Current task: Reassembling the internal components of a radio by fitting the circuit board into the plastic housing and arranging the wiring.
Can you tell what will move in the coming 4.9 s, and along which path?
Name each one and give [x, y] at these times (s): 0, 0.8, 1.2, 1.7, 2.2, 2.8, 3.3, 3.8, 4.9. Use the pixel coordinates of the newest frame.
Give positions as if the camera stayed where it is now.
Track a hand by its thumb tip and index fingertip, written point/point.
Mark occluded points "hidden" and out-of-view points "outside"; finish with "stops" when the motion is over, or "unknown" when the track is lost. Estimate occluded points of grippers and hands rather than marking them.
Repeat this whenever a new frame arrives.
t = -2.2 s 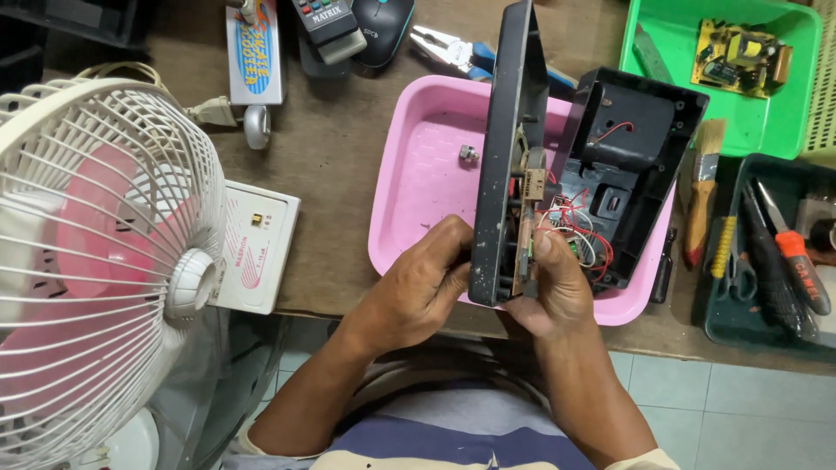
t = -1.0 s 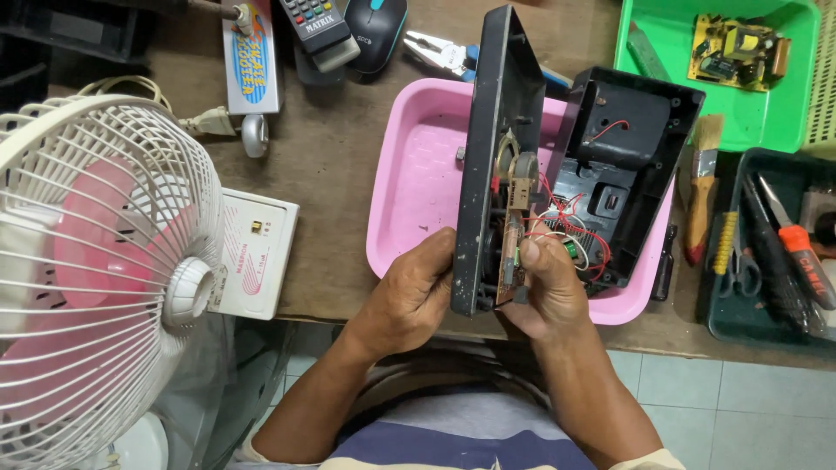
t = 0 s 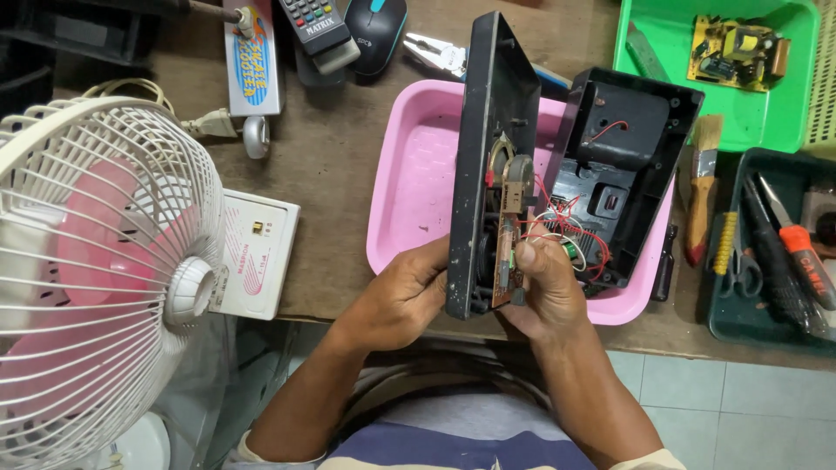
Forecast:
left hand: [464, 260]/[493, 268] [464, 260]/[483, 272] [470, 255]/[485, 269] [457, 261]/[466, 274] [453, 256]/[466, 285] [464, 257]/[480, 257] [460, 258]/[474, 269] [464, 259]/[472, 265] [459, 245]/[480, 266]

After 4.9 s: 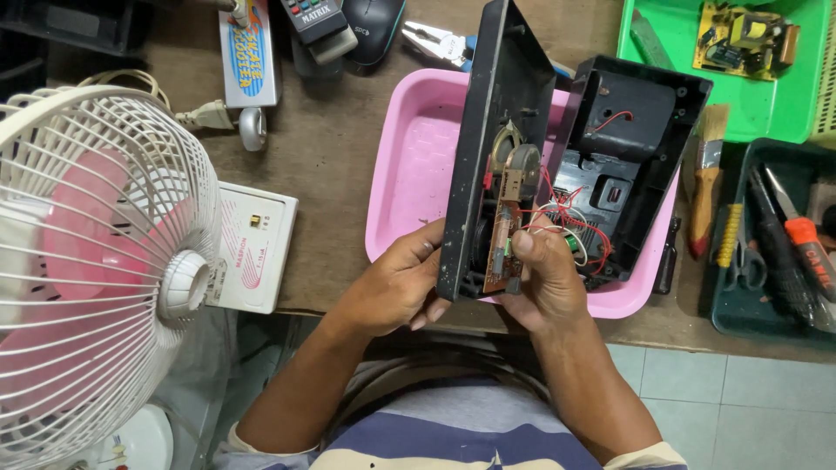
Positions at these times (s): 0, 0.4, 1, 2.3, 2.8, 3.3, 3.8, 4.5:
left hand: [459, 238]/[480, 259] [462, 239]/[485, 250] [462, 240]/[482, 255] [437, 204]/[453, 205] [430, 230]/[448, 211] [423, 234]/[451, 220] [428, 224]/[452, 216] [443, 236]/[461, 237]
right hand: [509, 239]/[496, 208] [511, 237]/[496, 208] [507, 233]/[494, 203] [503, 218]/[511, 177] [494, 226]/[499, 183] [495, 225]/[496, 182] stops

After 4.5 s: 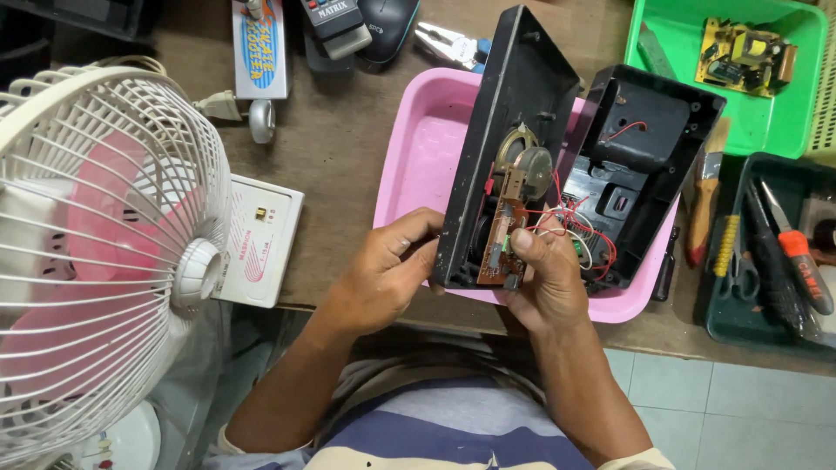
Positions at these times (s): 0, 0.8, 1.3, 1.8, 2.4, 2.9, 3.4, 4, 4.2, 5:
black radio front housing with circuit board and speaker: [507, 157] [505, 158] [503, 160] [504, 158] [497, 165] [498, 160] [494, 165] [491, 157] [486, 159] [477, 154]
left hand: [449, 236]/[467, 237] [471, 237]/[479, 263] [473, 240]/[479, 265] [472, 242]/[483, 265] [468, 257]/[480, 268] [461, 249]/[475, 265] [462, 255]/[476, 266] [407, 212]/[439, 206] [428, 207]/[445, 168] [420, 198]/[421, 155]
right hand: [507, 230]/[504, 190] [511, 237]/[502, 196] [510, 237]/[501, 194] [514, 240]/[503, 207] [512, 246]/[500, 217] [506, 241]/[496, 211] [501, 238]/[494, 199] [489, 236]/[496, 192] [476, 229]/[494, 181] [526, 310]/[525, 245]

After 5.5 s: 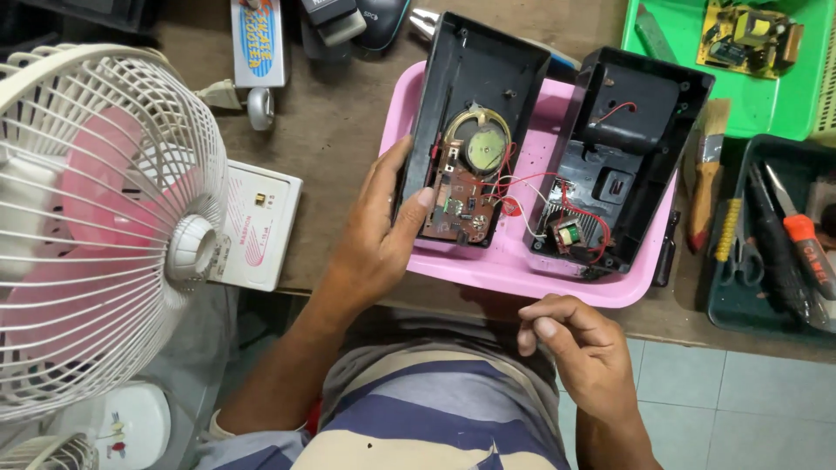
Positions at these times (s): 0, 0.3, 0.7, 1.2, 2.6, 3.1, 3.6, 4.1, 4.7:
black radio front housing with circuit board and speaker: [473, 133] [475, 147] [471, 149] [471, 149] [471, 149] [471, 149] [471, 149] [458, 154] [428, 151]
black radio rear housing: [623, 161] [623, 161] [623, 161] [623, 161] [623, 161] [623, 161] [623, 161] [611, 166] [573, 162]
pink plastic tray: [528, 187] [528, 187] [528, 187] [528, 187] [528, 187] [528, 187] [528, 187] [515, 192] [489, 187]
wooden-handled paintbrush: [707, 175] [707, 175] [707, 175] [707, 175] [739, 153] [763, 207] [785, 199] [782, 212] [782, 212]
black screwdriver: [666, 249] [666, 249] [666, 249] [666, 249] [666, 249] [666, 249] [666, 249] [666, 249] [672, 202]
left hand: [425, 193]/[409, 139] [422, 199]/[407, 139] [386, 239]/[383, 279] [535, 285]/[583, 235] [390, 205]/[357, 151] [389, 201]/[364, 153] [393, 197]/[372, 162] [381, 180]/[371, 152] [354, 187]/[335, 149]
right hand: [542, 323]/[525, 317] [537, 327]/[522, 325] [548, 306]/[539, 299] [456, 394]/[457, 280] [732, 192]/[739, 190] [772, 244]/[808, 233] [789, 227]/[816, 217] [661, 237]/[652, 229] [676, 208]/[692, 187]

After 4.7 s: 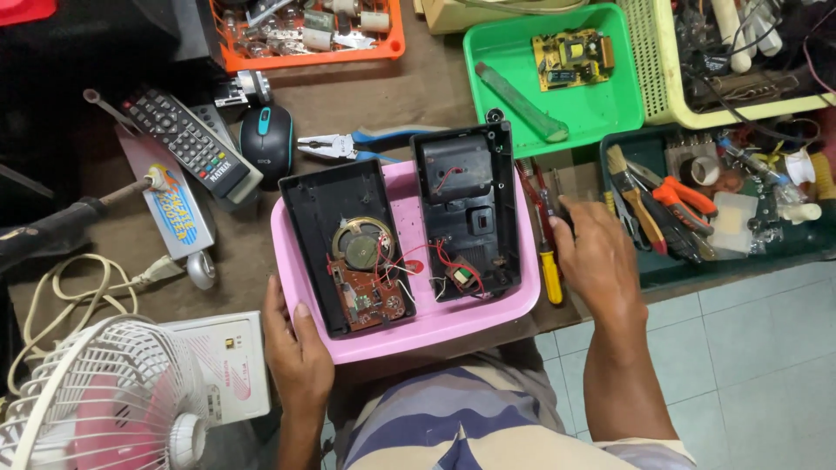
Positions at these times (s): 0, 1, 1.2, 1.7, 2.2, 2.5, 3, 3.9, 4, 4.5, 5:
black screwdriver: [562, 206] [549, 201] [554, 206] [597, 130] [560, 91] [556, 116] [553, 128] hidden hidden hidden [592, 104]
red translucent toothbrush: [536, 198] [534, 184] [539, 187] [568, 106] [523, 104] [519, 107] [519, 107] [518, 96] [528, 96] [534, 72] [535, 86]
right hand: [558, 222]/[567, 199] [541, 218]/[559, 214] [544, 220]/[557, 215] [583, 152]/[591, 135] [530, 78]/[533, 75] [525, 77]/[539, 80] [546, 102]/[549, 86] [529, 108]/[564, 123] [539, 91]/[565, 107] [554, 89]/[573, 74] [506, 123]/[508, 95]

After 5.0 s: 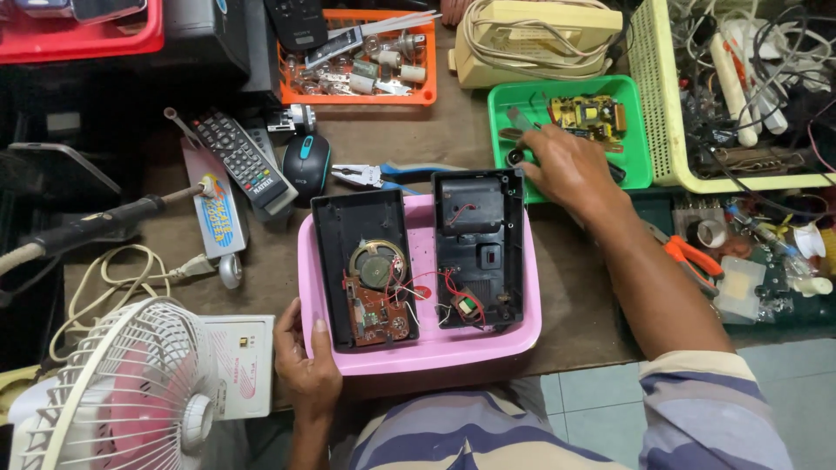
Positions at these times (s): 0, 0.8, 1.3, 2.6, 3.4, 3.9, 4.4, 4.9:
wooden-handled paintbrush: [638, 249] [638, 249] [638, 249] [638, 249] [638, 249] [638, 249] [635, 250] [642, 230]
red translucent toothbrush: [555, 138] [555, 138] [536, 140] [551, 140] stops
green utility knife: [525, 127] [525, 127] [540, 157] [679, 282] [635, 287] stops
orange and black handled scissors: [678, 247] [678, 247] [678, 247] [678, 247] [697, 258] [693, 251] [685, 239] [685, 239]
right hand: [522, 169]/[526, 144] [558, 155]/[570, 123] [543, 169]/[569, 153] [688, 292]/[687, 292] [700, 281]/[707, 283] [656, 277]/[679, 271] [648, 277]/[664, 280] [653, 263]/[657, 276]

